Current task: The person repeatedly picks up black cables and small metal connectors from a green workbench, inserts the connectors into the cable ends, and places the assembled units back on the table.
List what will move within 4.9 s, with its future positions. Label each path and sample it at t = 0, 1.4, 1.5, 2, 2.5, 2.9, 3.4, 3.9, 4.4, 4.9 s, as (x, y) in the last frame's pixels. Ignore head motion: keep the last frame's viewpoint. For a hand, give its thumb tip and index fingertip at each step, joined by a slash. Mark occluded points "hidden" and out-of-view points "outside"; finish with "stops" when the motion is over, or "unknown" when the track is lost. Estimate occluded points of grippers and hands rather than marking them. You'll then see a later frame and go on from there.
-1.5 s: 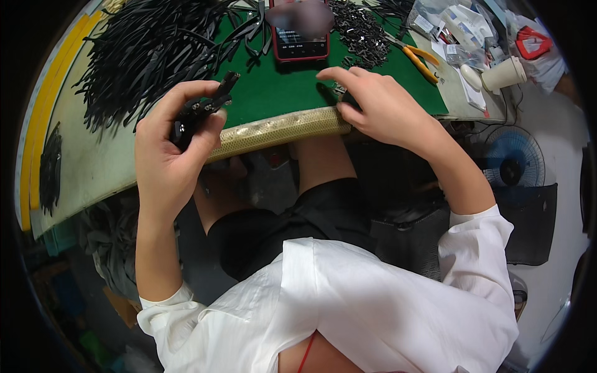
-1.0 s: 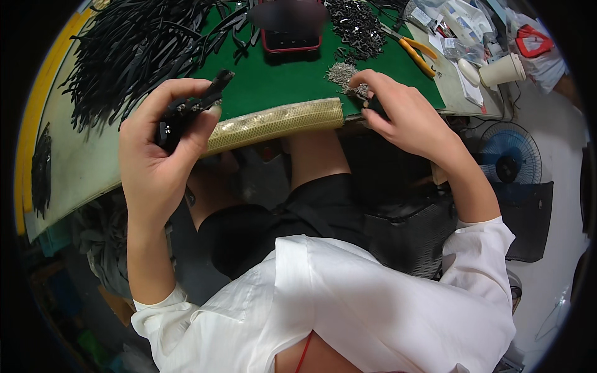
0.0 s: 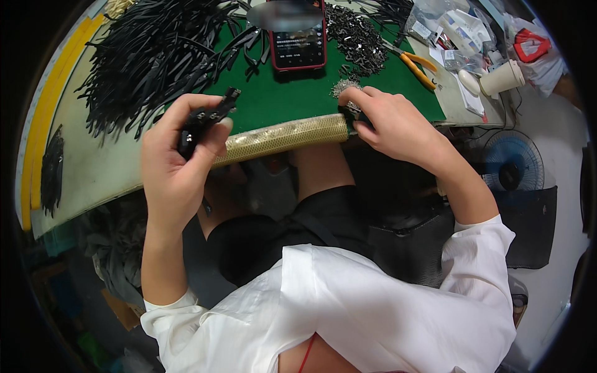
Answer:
green-handled screwdriver: (357, 112) (292, 134) (289, 136) (364, 118) (372, 119) (372, 120) (356, 114) (311, 134) (306, 127) (297, 126)
bunch of black eyeglass temple arms: (201, 122) (253, 146) (253, 139) (183, 81) (166, 77) (186, 102) (192, 105) (240, 130) (212, 114) (219, 116)
left hand: (222, 127)/(221, 106) (239, 144)/(245, 112) (236, 142)/(242, 111) (195, 87)/(179, 77) (193, 85)/(193, 69) (209, 109)/(213, 78) (216, 114)/(218, 86) (241, 129)/(244, 93) (247, 112)/(233, 108) (249, 112)/(230, 109)
right hand: (360, 121)/(347, 103) (278, 136)/(277, 102) (274, 144)/(277, 97) (348, 131)/(352, 97) (367, 126)/(359, 108) (367, 126)/(358, 110) (358, 121)/(346, 104) (302, 135)/(278, 105) (290, 134)/(269, 103) (276, 139)/(258, 102)

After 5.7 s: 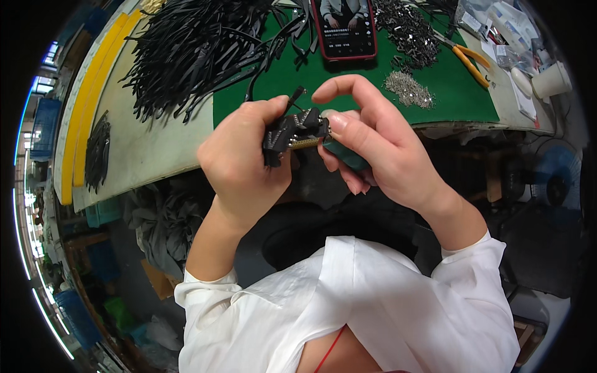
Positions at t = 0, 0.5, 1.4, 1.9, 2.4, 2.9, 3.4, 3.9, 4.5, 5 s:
green-handled screwdriver: (347, 151) (348, 123) (434, 118) (421, 114) (414, 110) (409, 110) (398, 102) (352, 129) (341, 149) (374, 134)
bunch of black eyeglass temple arms: (289, 131) (284, 91) (199, 62) (245, 103) (242, 106) (243, 111) (253, 118) (295, 134) (300, 145) (248, 28)
left hand: (275, 126)/(281, 103) (283, 93)/(273, 77) (222, 69)/(222, 50) (265, 107)/(259, 98) (263, 111)/(260, 79) (265, 114)/(261, 84) (264, 126)/(261, 91) (288, 138)/(294, 98) (295, 140)/(291, 103) (253, 30)/(239, 21)
right hand: (328, 119)/(319, 112) (328, 134)/(330, 99) (427, 124)/(418, 103) (416, 119)/(405, 100) (408, 115)/(397, 97) (404, 114)/(392, 97) (402, 112)/(387, 92) (338, 137)/(316, 105) (332, 122)/(322, 111) (354, 139)/(352, 114)

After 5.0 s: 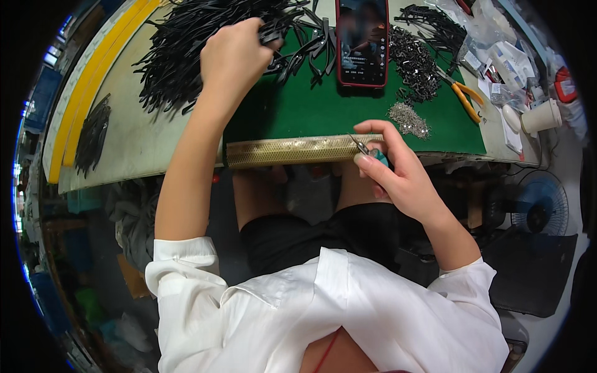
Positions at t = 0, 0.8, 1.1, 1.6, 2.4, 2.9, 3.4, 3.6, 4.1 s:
green-handled screwdriver: (376, 157) (424, 141) (424, 148) (417, 143) (397, 144) (366, 157) (358, 149) (372, 152) (430, 144)
bunch of black eyeglass temple arms: (270, 39) (257, 14) (273, 128) (268, 129) (309, 150) (309, 161) (318, 152) (277, 80) (264, 77)
left hand: (274, 42)/(262, 30) (282, 28)/(280, 20) (294, 135)/(299, 107) (291, 138)/(289, 103) (307, 148)/(315, 111) (308, 160)/(316, 116) (305, 148)/(315, 113) (266, 97)/(275, 64) (273, 86)/(262, 72)
right hand: (358, 159)/(357, 137) (416, 147)/(412, 125) (418, 154)/(412, 135) (413, 148)/(407, 130) (385, 156)/(369, 125) (357, 158)/(336, 127) (345, 146)/(350, 112) (355, 156)/(364, 117) (422, 149)/(422, 128)

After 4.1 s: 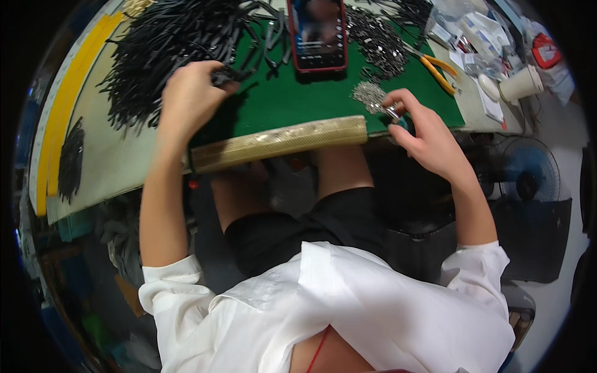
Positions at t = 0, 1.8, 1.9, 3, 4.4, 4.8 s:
green-handled screwdriver: (401, 121) (377, 116) (377, 115) (326, 139) (382, 117) (399, 124)
bunch of black eyeglass temple arms: (222, 77) (205, 92) (208, 96) (254, 149) (240, 56) (214, 22)
left hand: (232, 85)/(221, 72) (224, 101)/(229, 77) (225, 104)/(230, 79) (254, 142)/(252, 101) (227, 65)/(223, 62) (233, 31)/(225, 33)
right hand: (393, 127)/(391, 105) (377, 122)/(364, 105) (377, 122)/(363, 105) (311, 154)/(287, 110) (370, 117)/(365, 99) (393, 131)/(385, 111)

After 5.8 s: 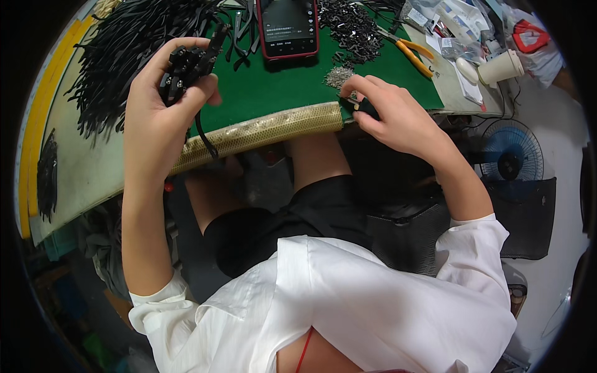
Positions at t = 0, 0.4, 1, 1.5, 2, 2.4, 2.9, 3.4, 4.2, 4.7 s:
green-handled screwdriver: (365, 106) (358, 101) (348, 100) (299, 114) (302, 134) (303, 134) (340, 127) (335, 130) (381, 108) (374, 110)
bunch of black eyeglass temple arms: (187, 70) (179, 78) (188, 95) (231, 126) (249, 131) (143, 102) (48, 164) stops
black eyeglass temple arm: hidden hidden hidden hidden hidden hidden hidden (165, 90) (184, 79) (219, 109)
left hand: (210, 74)/(211, 41) (213, 79)/(213, 47) (224, 98)/(223, 64) (240, 120)/(237, 72) (235, 136)/(239, 81) (154, 122)/(145, 83) (72, 136)/(59, 151) (136, 107)/(141, 87) (193, 75)/(185, 72) (224, 122)/(222, 103)
right hand: (360, 113)/(350, 95) (355, 107)/(345, 89) (334, 111)/(316, 85) (286, 119)/(261, 83) (293, 96)/(274, 91) (286, 134)/(281, 106) (331, 132)/(321, 113) (315, 141)/(310, 119) (371, 112)/(367, 89) (369, 117)/(357, 99)

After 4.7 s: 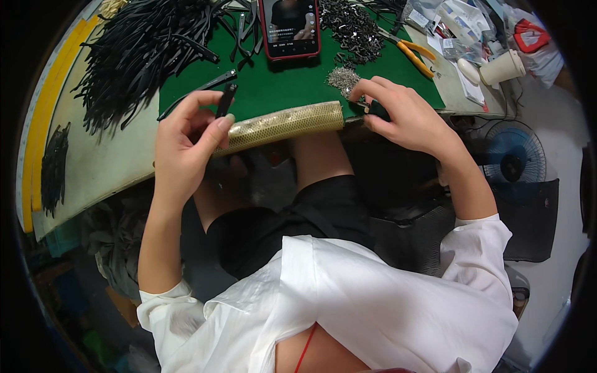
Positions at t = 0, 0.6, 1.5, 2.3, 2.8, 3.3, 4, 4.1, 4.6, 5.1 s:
green-handled screwdriver: (375, 109) (358, 102) (307, 113) (304, 129) (289, 118) (369, 122) (352, 105) (351, 104) (352, 106) (338, 100)
black eyeglass temple arm: (223, 106) (228, 111) (254, 104) (251, 104) (255, 95) (192, 82) (212, 125) (211, 120) (214, 122) (214, 125)
black eyeglass temple arm: (198, 89) (198, 89) (198, 89) (198, 89) (198, 89) (205, 88) (225, 114) (228, 110) stops
left hand: (228, 119)/(226, 101) (231, 124)/(231, 107) (254, 112)/(255, 91) (250, 114)/(251, 94) (239, 110)/(243, 93) (208, 90)/(191, 88) (230, 124)/(232, 120) (232, 118)/(234, 117) (236, 119)/(240, 112) (235, 123)/(240, 101)
right hand: (371, 116)/(359, 98) (359, 112)/(346, 94) (290, 117)/(274, 94) (285, 105)/(272, 96) (276, 125)/(282, 88) (370, 125)/(356, 75) (344, 111)/(337, 92) (343, 109)/(335, 90) (345, 110)/(334, 93) (338, 107)/(325, 90)

